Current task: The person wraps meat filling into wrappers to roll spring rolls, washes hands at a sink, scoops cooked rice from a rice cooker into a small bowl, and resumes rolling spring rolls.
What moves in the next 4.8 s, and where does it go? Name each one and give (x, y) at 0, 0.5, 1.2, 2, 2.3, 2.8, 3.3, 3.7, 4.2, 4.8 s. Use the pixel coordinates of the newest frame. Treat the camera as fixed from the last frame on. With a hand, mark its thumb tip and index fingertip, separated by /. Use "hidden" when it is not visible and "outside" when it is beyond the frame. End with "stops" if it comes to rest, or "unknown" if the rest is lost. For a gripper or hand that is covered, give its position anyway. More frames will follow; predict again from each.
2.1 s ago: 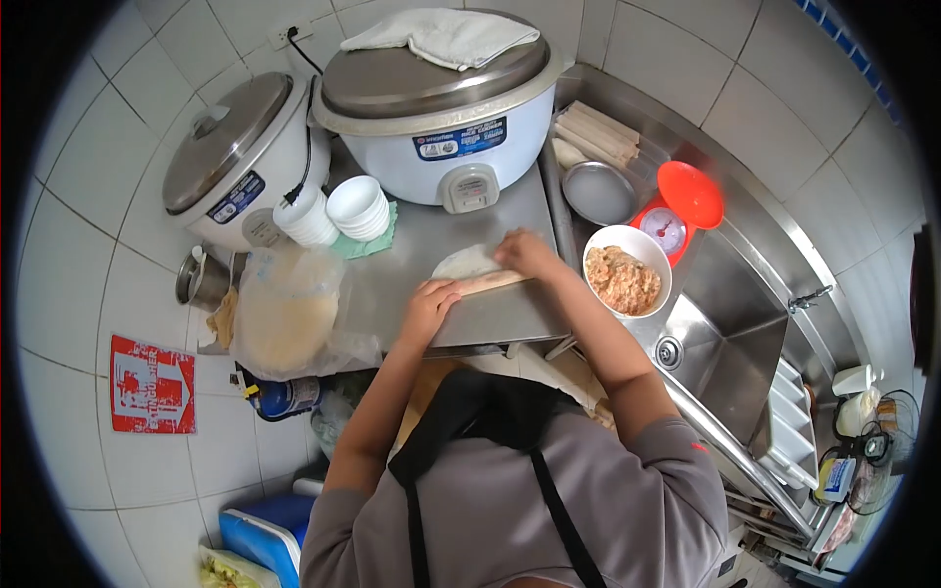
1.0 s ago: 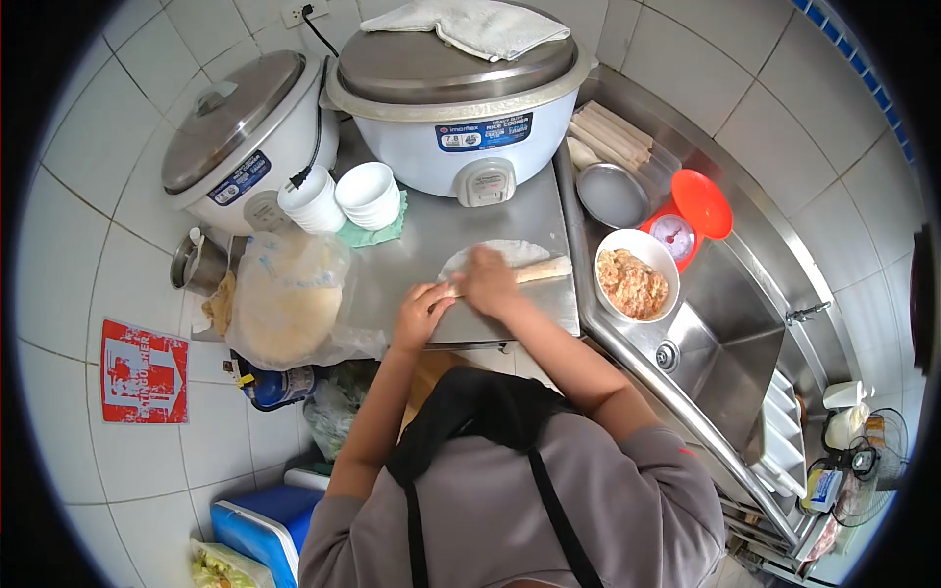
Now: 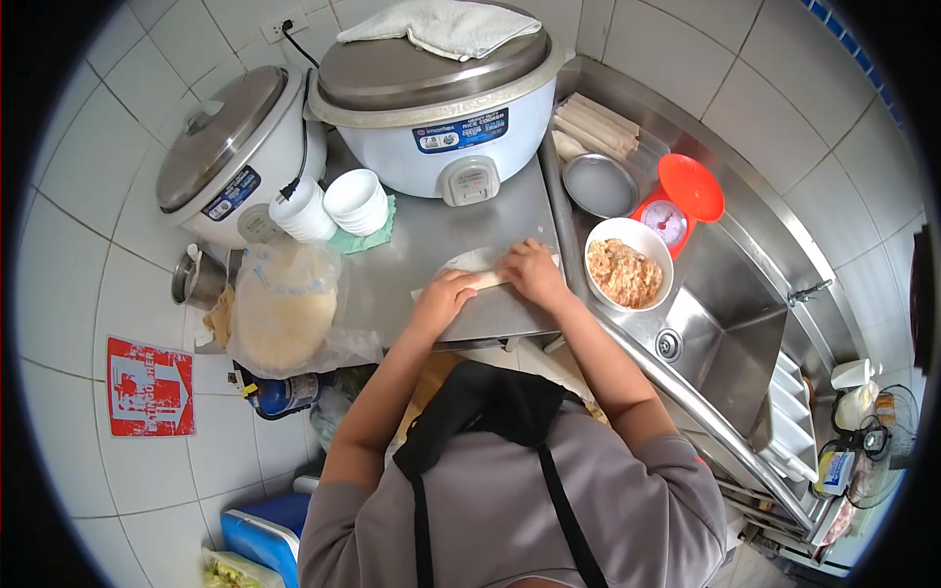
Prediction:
spring roll: (487, 276) (481, 266) (479, 248) (497, 245) (500, 274) (473, 280) (441, 254) (470, 203) (480, 260) (468, 247)
left hand: (477, 292)/(478, 277) (475, 271)/(475, 261) (499, 251)/(490, 223) (526, 192)/(517, 191) (537, 247)/(534, 246) (517, 237)/(509, 233) (443, 170)/(426, 190) (374, 183)/(466, 195) (493, 245)/(513, 242) (499, 197)/(496, 195)
right hand: (502, 278)/(503, 272) (490, 266)/(489, 261) (517, 242)/(503, 214) (513, 217)/(507, 197) (525, 228)/(506, 222) (486, 220)/(478, 216) (466, 199)/(442, 192) (533, 190)/(518, 172) (515, 210)/(496, 186) (477, 230)/(478, 203)

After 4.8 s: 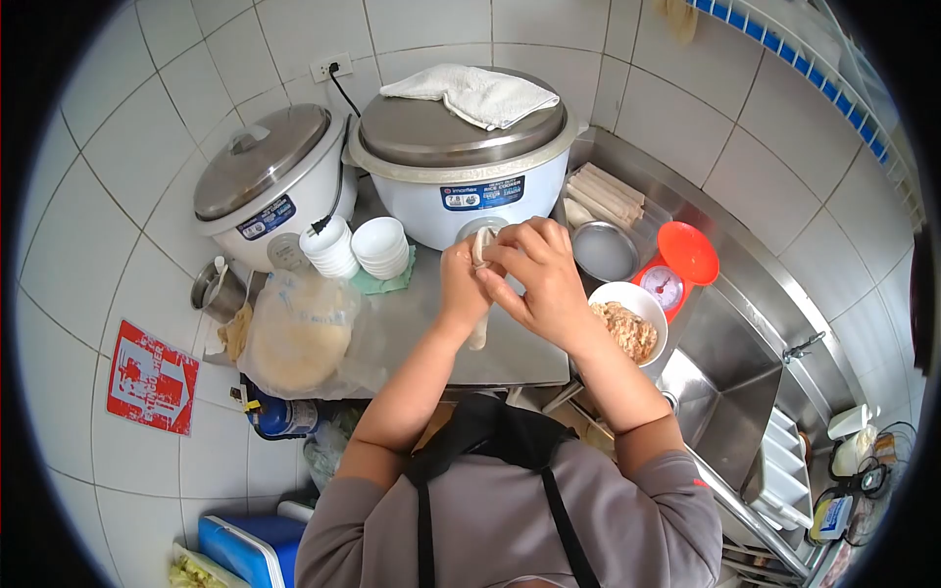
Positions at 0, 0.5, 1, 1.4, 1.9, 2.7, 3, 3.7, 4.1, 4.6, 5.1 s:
spring roll: (481, 291) (470, 324) (464, 321) (451, 297) (456, 298) (489, 315) (485, 317) (486, 323) (479, 324) (493, 332) (477, 332)
left hand: (510, 253)/(507, 251) (511, 318)/(513, 303) (508, 297)/(493, 296) (477, 253)/(469, 250) (428, 234)/(423, 231) (456, 322)/(449, 303) (455, 326)/(450, 307) (452, 332)/(434, 295) (461, 338)/(454, 305) (482, 345)/(483, 327) (450, 343)/(443, 322)
right hand: (489, 277)/(493, 254) (508, 291)/(481, 292) (483, 280)/(472, 272) (449, 246)/(450, 232) (466, 322)/(468, 297) (587, 264)/(608, 267) (528, 298)/(539, 292) (455, 346)/(468, 314) (506, 340)/(514, 313) (507, 349)/(518, 319) (496, 346)/(507, 313)

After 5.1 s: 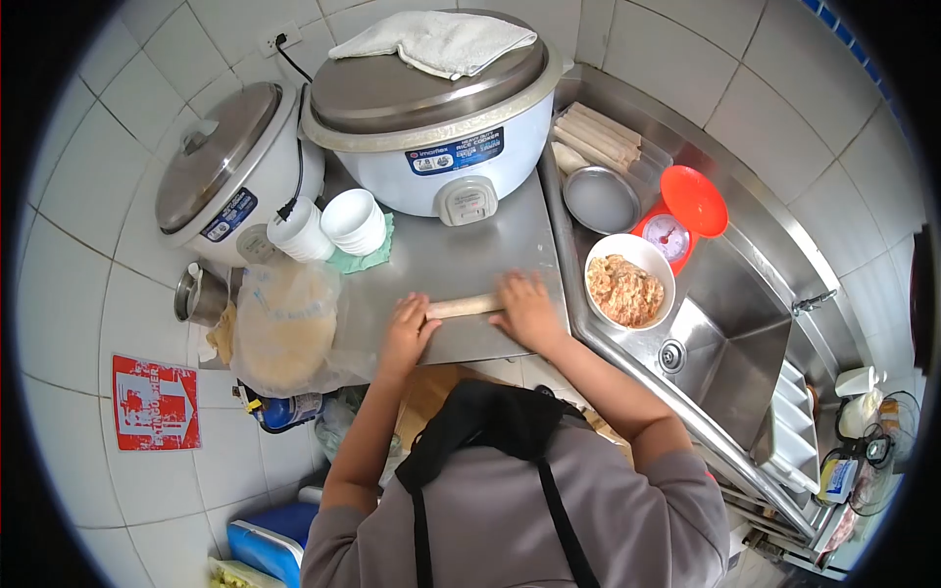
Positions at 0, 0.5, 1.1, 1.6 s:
spring roll: (468, 306) (518, 292) (600, 117) (596, 118)
right hand: (490, 320)/(498, 281) (509, 289)/(507, 294) (605, 128)/(606, 116) (603, 124)/(604, 113)

